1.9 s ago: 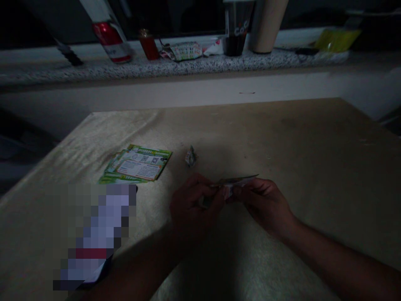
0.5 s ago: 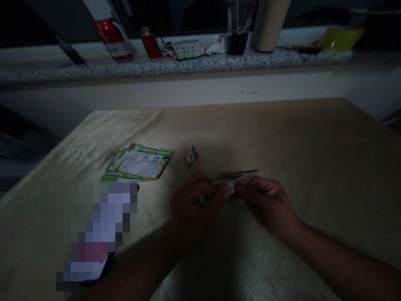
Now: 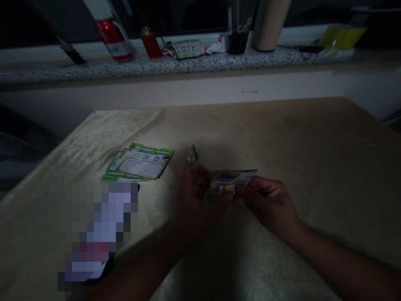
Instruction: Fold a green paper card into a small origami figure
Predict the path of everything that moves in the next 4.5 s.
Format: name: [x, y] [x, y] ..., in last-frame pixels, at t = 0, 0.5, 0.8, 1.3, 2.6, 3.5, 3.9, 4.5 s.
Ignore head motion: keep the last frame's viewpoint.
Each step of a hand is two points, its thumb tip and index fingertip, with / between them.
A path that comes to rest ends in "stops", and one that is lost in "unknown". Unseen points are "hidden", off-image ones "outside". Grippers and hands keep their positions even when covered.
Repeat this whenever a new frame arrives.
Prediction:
green and white printed paper card: [231, 181] [229, 183] [229, 183] [229, 185] [224, 186] [221, 181] [220, 179] [219, 179]
left hand: [231, 195]/[213, 180] [232, 192]/[231, 185] [231, 190]/[230, 185] [229, 191]/[230, 189] [228, 192]/[228, 190] [227, 189]/[227, 185] [226, 187]/[227, 184] [225, 187]/[224, 184]
right hand: [239, 189]/[241, 196] [236, 192]/[238, 198] [236, 192]/[240, 199] [234, 194]/[237, 198] [230, 199]/[233, 200] [229, 195]/[230, 205] [226, 199]/[226, 206] [222, 205]/[226, 213]

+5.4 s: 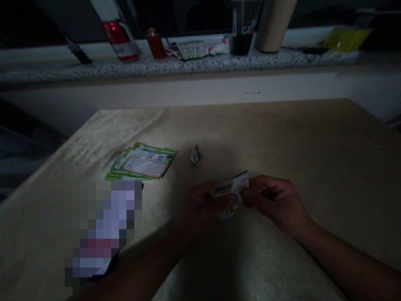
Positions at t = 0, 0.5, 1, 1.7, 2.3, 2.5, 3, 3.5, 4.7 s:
green and white printed paper card: [231, 191] [241, 193] [250, 212] [242, 205] [241, 187] [240, 185] [236, 182] [235, 181] [232, 179]
left hand: [236, 196]/[235, 193] [235, 199]/[232, 198] [230, 209]/[236, 195] [234, 217]/[242, 209] [231, 199]/[227, 206] [231, 194]/[218, 204] [229, 190]/[216, 199] [227, 185]/[214, 196] [225, 184]/[214, 194]
right hand: [242, 196]/[244, 196] [250, 194]/[252, 198] [262, 202]/[255, 202] [254, 210]/[250, 208] [251, 197]/[254, 204] [251, 194]/[254, 204] [249, 190]/[255, 200] [248, 190]/[252, 200] [247, 188]/[246, 202]

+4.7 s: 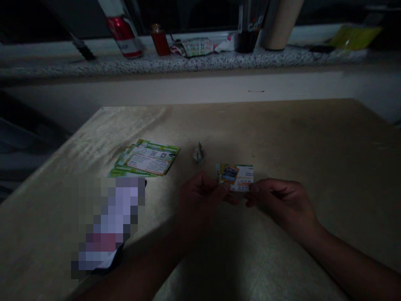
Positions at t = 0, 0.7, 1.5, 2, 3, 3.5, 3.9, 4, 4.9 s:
green and white printed paper card: [236, 177] [235, 176] [238, 199] [240, 200] [244, 205] [245, 205] [247, 205] [246, 204] [243, 201]
left hand: [229, 182]/[218, 192] [229, 184]/[213, 175] [243, 202]/[245, 202] [244, 205]/[242, 204] [241, 212]/[244, 216] [243, 215]/[245, 220] [244, 214]/[247, 219] [242, 212]/[245, 218] [235, 202]/[238, 207]
right hand: [251, 186]/[250, 201] [252, 186]/[250, 196] [249, 202]/[248, 203] [251, 202]/[249, 204] [258, 215]/[245, 220] [253, 215]/[249, 217] [256, 214]/[251, 220] [255, 213]/[252, 217] [255, 208]/[252, 211]

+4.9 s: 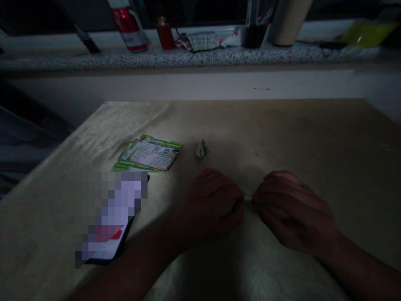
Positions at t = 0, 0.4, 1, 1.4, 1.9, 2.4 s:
green and white printed paper card: [247, 198] [246, 198] [238, 208] stops
left hand: [238, 199]/[241, 204] [240, 201]/[242, 205] [231, 197]/[230, 198] [230, 198]/[227, 193] [231, 204]/[235, 201] [226, 204]/[230, 198]
right hand: [259, 205]/[256, 208] [256, 204]/[255, 207] [245, 197]/[248, 204] [243, 198]/[243, 204] [246, 205]/[242, 207] [248, 206]/[242, 206]

